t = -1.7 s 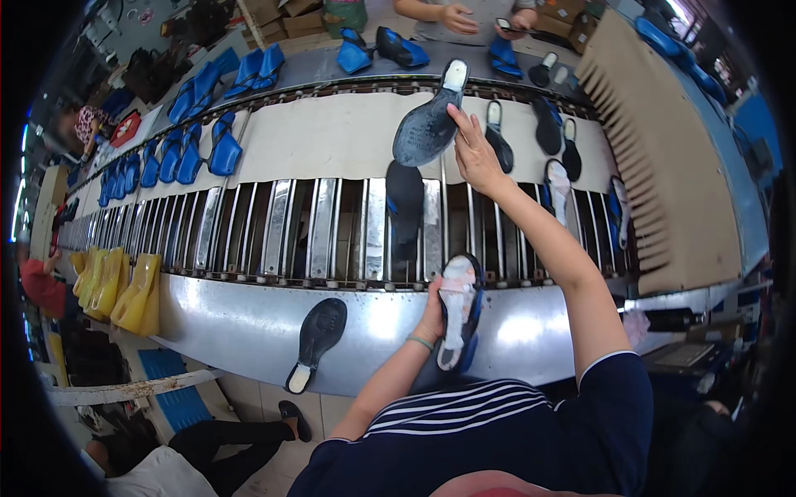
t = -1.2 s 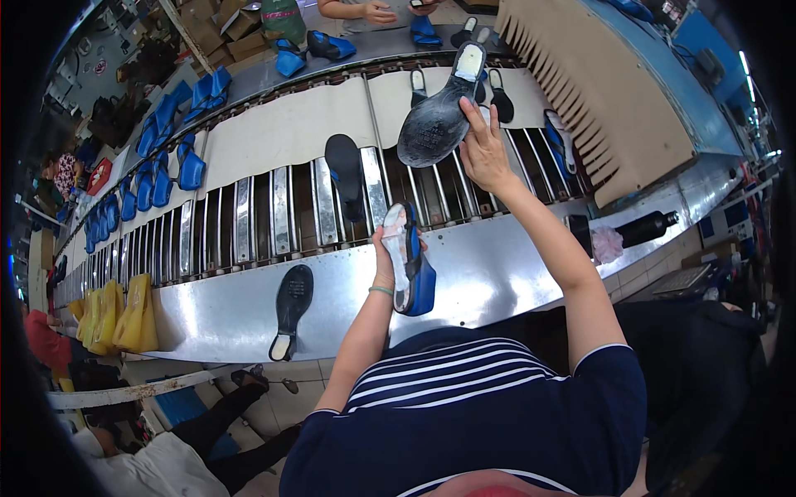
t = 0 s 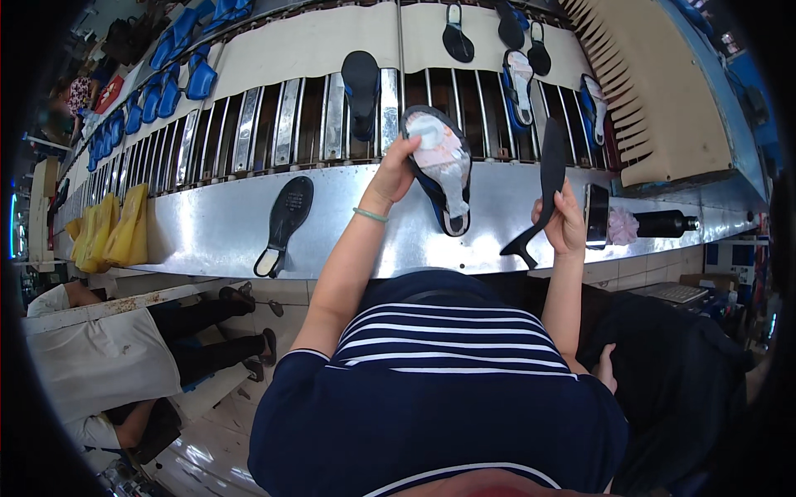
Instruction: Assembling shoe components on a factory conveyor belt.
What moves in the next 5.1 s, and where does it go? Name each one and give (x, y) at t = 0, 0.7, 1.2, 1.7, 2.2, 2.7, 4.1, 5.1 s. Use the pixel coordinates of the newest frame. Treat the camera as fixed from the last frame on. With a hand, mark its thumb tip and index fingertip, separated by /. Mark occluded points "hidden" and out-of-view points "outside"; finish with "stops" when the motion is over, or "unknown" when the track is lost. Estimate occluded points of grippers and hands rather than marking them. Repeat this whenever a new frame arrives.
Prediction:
blue shoe last with sandal upper: (440, 170) (422, 157) (433, 160) (442, 161) (430, 163) (419, 167) (427, 167) (431, 167)
black high-heeled sole: (547, 193) (528, 193) (498, 169) (479, 140) (509, 187) (485, 178) (493, 168) (488, 162)
left hand: (417, 138)/(434, 127) (372, 104)/(415, 105) (381, 105)/(419, 105) (392, 108)/(424, 109) (375, 116)/(417, 113) (364, 126)/(401, 119) (371, 130)/(406, 119) (377, 127)/(411, 118)
right hand: (557, 193)/(551, 171) (539, 192)/(529, 177) (474, 193)/(476, 186) (463, 186)/(475, 182) (487, 188)/(484, 184) (453, 196)/(459, 197) (457, 207)/(471, 199) (458, 204)/(473, 191)

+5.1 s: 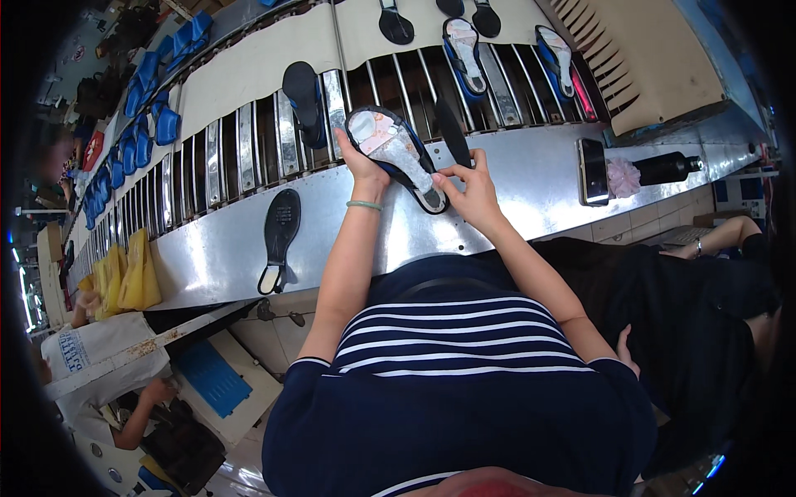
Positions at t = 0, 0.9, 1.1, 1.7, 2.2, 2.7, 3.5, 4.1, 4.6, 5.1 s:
blue shoe last with sandal upper: (397, 158) (429, 148) (436, 145) (438, 160) (447, 156) (448, 157) (459, 160) (461, 159) (451, 159) (437, 149)
black high-heeled sole: (454, 139) (481, 120) (488, 120) (489, 132) (491, 133) (458, 76) (468, 74) (451, 67) (438, 95) (532, 131)
left hand: (334, 130)/(367, 111) (353, 112)/(410, 99) (362, 105)/(422, 94) (388, 124)/(420, 112) (417, 122)/(428, 103) (437, 123)/(437, 101) (455, 125)/(453, 103) (447, 121)/(448, 102) (423, 113)/(432, 103) (411, 117)/(413, 101)
right hand: (431, 190)/(445, 173) (456, 143)/(460, 135) (464, 141)/(467, 134) (467, 162)/(471, 149) (474, 150)/(473, 145) (458, 131)/(459, 125) (469, 132)/(469, 127) (466, 125)/(470, 121) (469, 135)/(447, 127) (543, 138)/(529, 119)

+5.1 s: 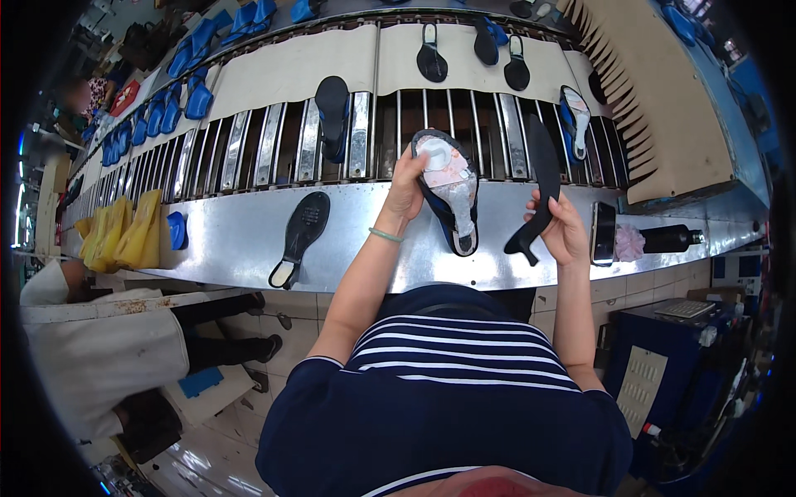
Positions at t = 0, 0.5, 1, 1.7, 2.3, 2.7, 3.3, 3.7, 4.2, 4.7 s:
blue shoe last with sandal upper: (448, 190) (448, 192) (451, 194) (450, 152) (463, 197) (468, 208) (470, 214) (472, 215) (472, 216) hidden
black high-heeled sole: (542, 189) (499, 194) (495, 201) (471, 211) (478, 214) (480, 216) (483, 221) (483, 225) stops
left hand: (429, 154)/(435, 139) (447, 154)/(441, 142) (457, 161)/(446, 137) (450, 151)/(455, 139) (425, 139)/(481, 147) (458, 163)/(484, 156) (481, 188)/(486, 165) stops
right hand: (551, 198)/(542, 176) (507, 211)/(502, 195) (503, 215)/(496, 199) (482, 228)/(475, 217) (488, 233)/(481, 224) (488, 239)/(483, 230) (488, 249)/(485, 238) (489, 252)/(486, 241) stops

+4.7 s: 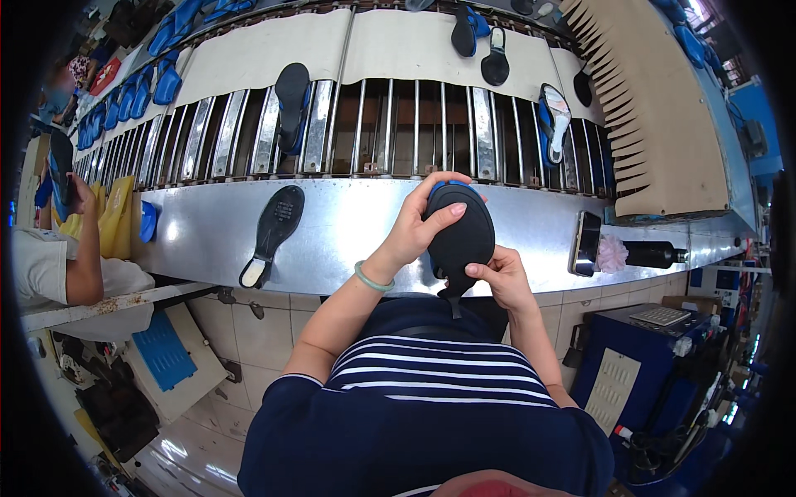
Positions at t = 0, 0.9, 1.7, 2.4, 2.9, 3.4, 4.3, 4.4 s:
black high-heeled sole: (460, 241) hidden (454, 240) (438, 231) stops

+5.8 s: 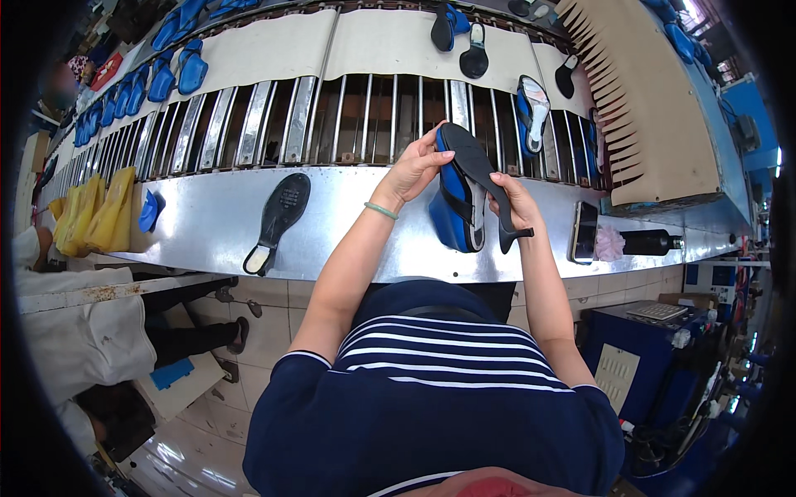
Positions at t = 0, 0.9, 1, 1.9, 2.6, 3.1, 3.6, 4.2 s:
blue shoe last with sandal upper: (456, 199) (452, 199) (450, 199) (436, 195) (447, 193) (455, 187) (461, 184) (464, 182)
black high-heeled sole: (481, 175) (470, 174) (467, 174) (418, 211) (422, 206) (429, 202) (435, 199) (438, 201)
left hand: (450, 153)/(453, 124) (438, 157)/(432, 121) (434, 157)/(428, 121) (395, 178)/(410, 140) (433, 185)/(413, 135) (443, 179)/(427, 140) (442, 167)/(433, 141) (434, 153)/(435, 139)
right hand: (493, 174)/(491, 180) (483, 173)/(481, 178) (479, 172)/(479, 179) (431, 218)/(444, 228) (429, 220)/(441, 229) (434, 220)/(447, 230) (440, 218)/(453, 229) (443, 217)/(456, 228)

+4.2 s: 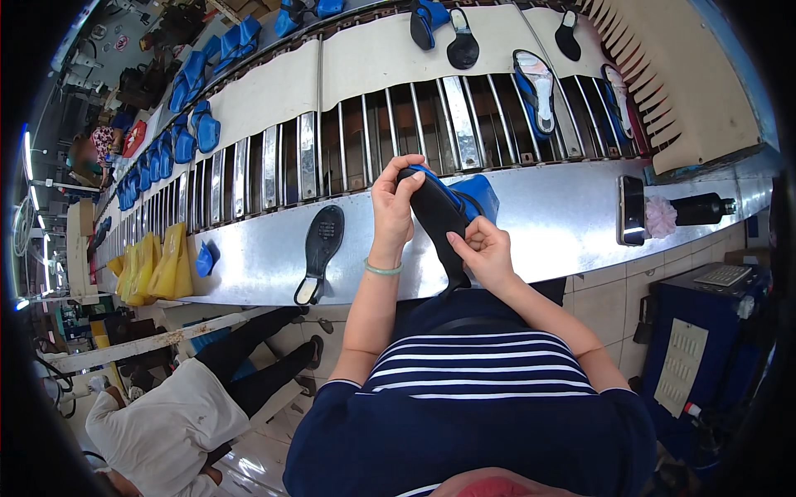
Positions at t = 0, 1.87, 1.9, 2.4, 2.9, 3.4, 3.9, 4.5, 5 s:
blue shoe last with sandal upper: (461, 198) (470, 192) (470, 191) (475, 188) (491, 182) (511, 187) (516, 182) (511, 178) (451, 223)
black high-heeled sole: (439, 222) (447, 221) (447, 221) (454, 219) (487, 215) (515, 211) (526, 195) (528, 185) (455, 214)
left hand: (422, 175)/(422, 159) (440, 188)/(426, 163) (439, 188)/(425, 162) (441, 181)/(432, 160) (478, 171)/(442, 135) (504, 164)/(478, 129) (491, 120)/(471, 93) (505, 145)/(492, 117) (396, 209)/(388, 197)
right hand: (451, 235)/(467, 244) (461, 220)/(467, 199) (461, 219)/(467, 199) (469, 217)/(475, 196) (504, 211)/(511, 190) (533, 206)/(538, 185) (547, 187)/(547, 166) (552, 174)/(541, 152) (516, 192)/(476, 189)

